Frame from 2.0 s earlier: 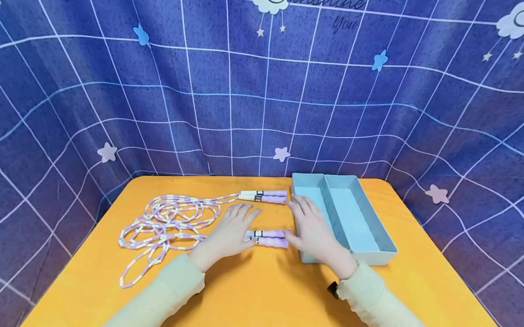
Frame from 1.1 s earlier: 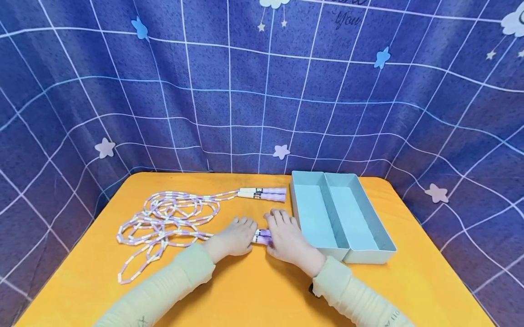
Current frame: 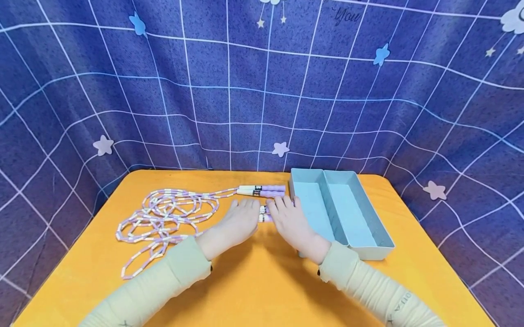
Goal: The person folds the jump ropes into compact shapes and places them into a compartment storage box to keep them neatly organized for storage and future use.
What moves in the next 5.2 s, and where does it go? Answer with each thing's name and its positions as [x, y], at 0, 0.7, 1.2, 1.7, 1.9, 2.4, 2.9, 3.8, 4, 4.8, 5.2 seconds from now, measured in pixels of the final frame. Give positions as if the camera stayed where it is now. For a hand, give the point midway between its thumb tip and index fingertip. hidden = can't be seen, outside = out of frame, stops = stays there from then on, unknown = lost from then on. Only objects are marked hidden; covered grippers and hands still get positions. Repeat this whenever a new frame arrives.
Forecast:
purple and white beaded jump rope: [264, 213] [271, 205] [278, 199] [295, 178] [303, 171] [317, 163] [311, 171] [288, 195] [288, 194] [288, 195] [292, 188]
left hand: [250, 217] [255, 208] [259, 199] [240, 208] [237, 213] [237, 214] [240, 208] [273, 178] [276, 178] [264, 177] [253, 188]
right hand: [267, 206] [281, 197] [290, 189] [310, 169] [318, 164] [333, 160] [328, 167] [301, 184] [299, 185] [297, 186] [306, 180]

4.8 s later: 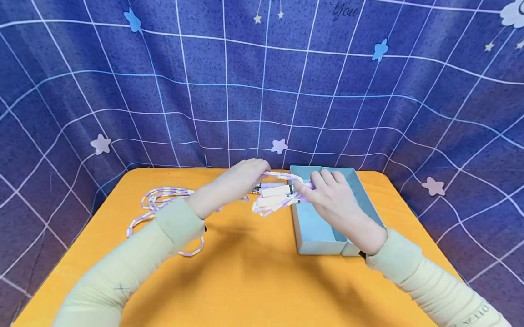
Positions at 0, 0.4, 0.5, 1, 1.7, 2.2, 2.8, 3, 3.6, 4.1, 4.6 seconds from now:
purple and white beaded jump rope: [287, 193] [290, 185] [292, 183] [299, 168] [288, 184] [280, 198] [277, 208] [279, 203] [281, 193] [284, 186] [287, 174]
left hand: [263, 175] [251, 186] [250, 189] [256, 215] [266, 216] [261, 186] [263, 178] [263, 180] [261, 191] [256, 194] [255, 211]
right hand: [296, 184] [304, 177] [306, 174] [312, 163] [297, 176] [292, 191] [288, 195] [290, 193] [292, 185] [295, 178] [299, 169]

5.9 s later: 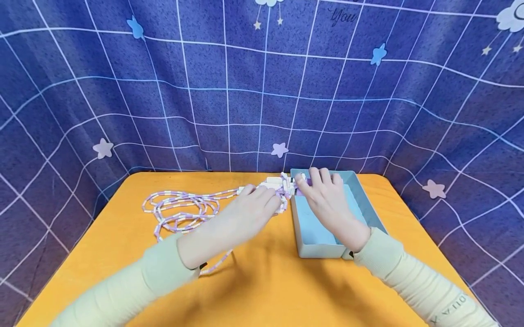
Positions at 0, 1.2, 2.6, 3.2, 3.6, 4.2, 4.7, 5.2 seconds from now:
purple and white beaded jump rope: [286, 186] [277, 213] [285, 186] [288, 181] [299, 169] [302, 168] [293, 179] [285, 201]
left hand: [270, 206] [264, 175] [269, 194] [262, 203] [256, 212] [260, 225] [267, 218] [273, 186]
right hand: [299, 179] [283, 200] [294, 179] [300, 175] [312, 166] [317, 166] [308, 176] [295, 189]

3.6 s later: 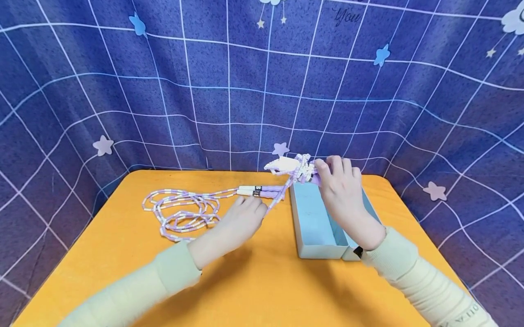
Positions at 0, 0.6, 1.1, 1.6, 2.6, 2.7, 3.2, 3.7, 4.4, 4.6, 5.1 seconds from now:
purple and white beaded jump rope: [301, 169] [304, 169] [295, 180] [287, 201] [283, 227] [285, 228] [288, 230] [293, 213] [303, 182] [305, 177] [305, 170]
left hand: [257, 212] [262, 225] [269, 219] [275, 186] [262, 159] [259, 157] [247, 160] [250, 177] [250, 199] [252, 205] [259, 220]
right hand: [314, 167] [319, 167] [310, 177] [297, 189] [290, 210] [290, 211] [294, 213] [300, 199] [314, 176] [315, 173] [314, 170]

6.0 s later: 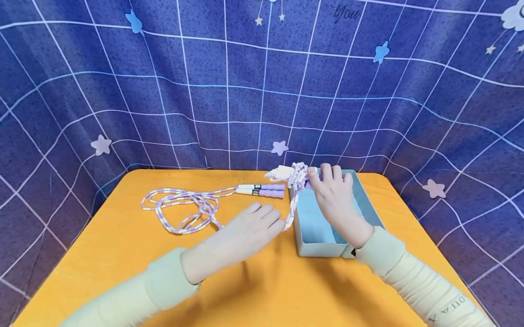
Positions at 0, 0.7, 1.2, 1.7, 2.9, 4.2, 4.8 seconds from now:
purple and white beaded jump rope: [297, 177] [291, 197] [282, 207] [284, 212] [292, 214] [299, 177] [296, 171]
left hand: [273, 224] [276, 190] [272, 175] [261, 163] [244, 160] [250, 202] [261, 221]
right hand: [309, 173] [300, 188] [292, 196] [293, 199] [298, 200] [306, 175] [306, 173]

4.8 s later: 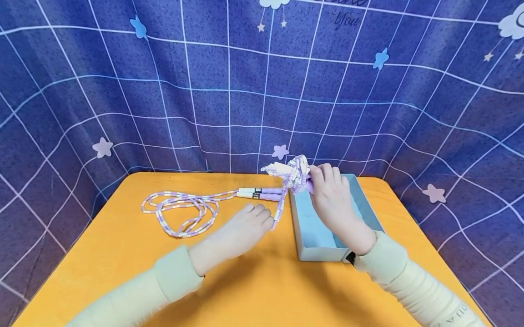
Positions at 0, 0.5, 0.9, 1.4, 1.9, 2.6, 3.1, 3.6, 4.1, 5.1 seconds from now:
purple and white beaded jump rope: [297, 174] [298, 177] [294, 189] [284, 217] [279, 232] [284, 226] [289, 219] [306, 196] [312, 175] [300, 189]
left hand: [262, 224] [274, 225] [274, 212] [275, 198] [264, 174] [247, 165] [257, 176] [257, 179] [269, 190] [284, 215]
right hand: [307, 176] [309, 175] [302, 185] [291, 203] [287, 216] [290, 212] [291, 209] [302, 194] [312, 183] [311, 190]

